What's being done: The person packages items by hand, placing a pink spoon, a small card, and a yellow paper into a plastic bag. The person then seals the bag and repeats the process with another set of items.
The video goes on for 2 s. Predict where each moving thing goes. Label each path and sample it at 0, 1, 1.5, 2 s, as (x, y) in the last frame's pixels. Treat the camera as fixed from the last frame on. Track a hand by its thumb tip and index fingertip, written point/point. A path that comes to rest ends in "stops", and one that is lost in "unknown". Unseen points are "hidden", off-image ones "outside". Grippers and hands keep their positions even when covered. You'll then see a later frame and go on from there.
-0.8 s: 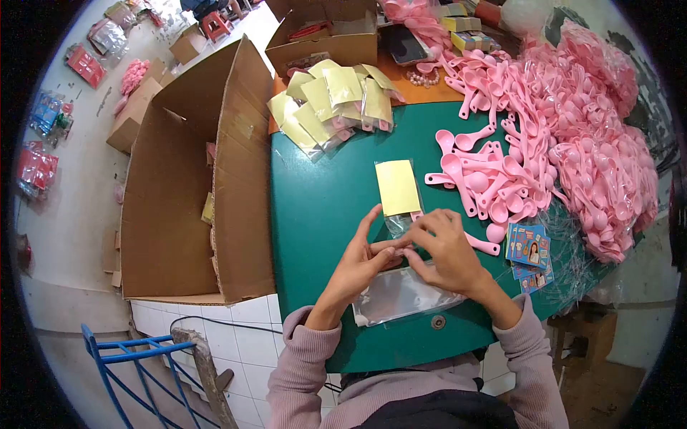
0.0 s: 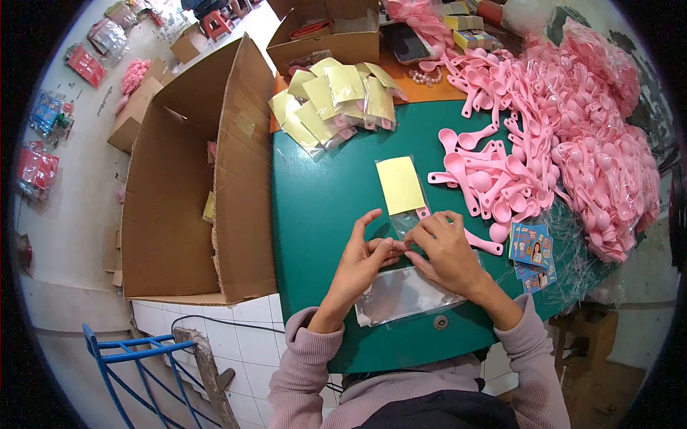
clear plastic bag with yellow paper and pink spoon: (403, 193) (405, 203) (406, 202) (404, 209)
left hand: (390, 239)/(380, 213) (393, 237)/(391, 221) (395, 244)/(393, 229) (396, 245)/(391, 240)
right hand: (410, 254)/(410, 242) (544, 222)/(547, 191) (433, 236)/(434, 226) (427, 227)/(432, 228)

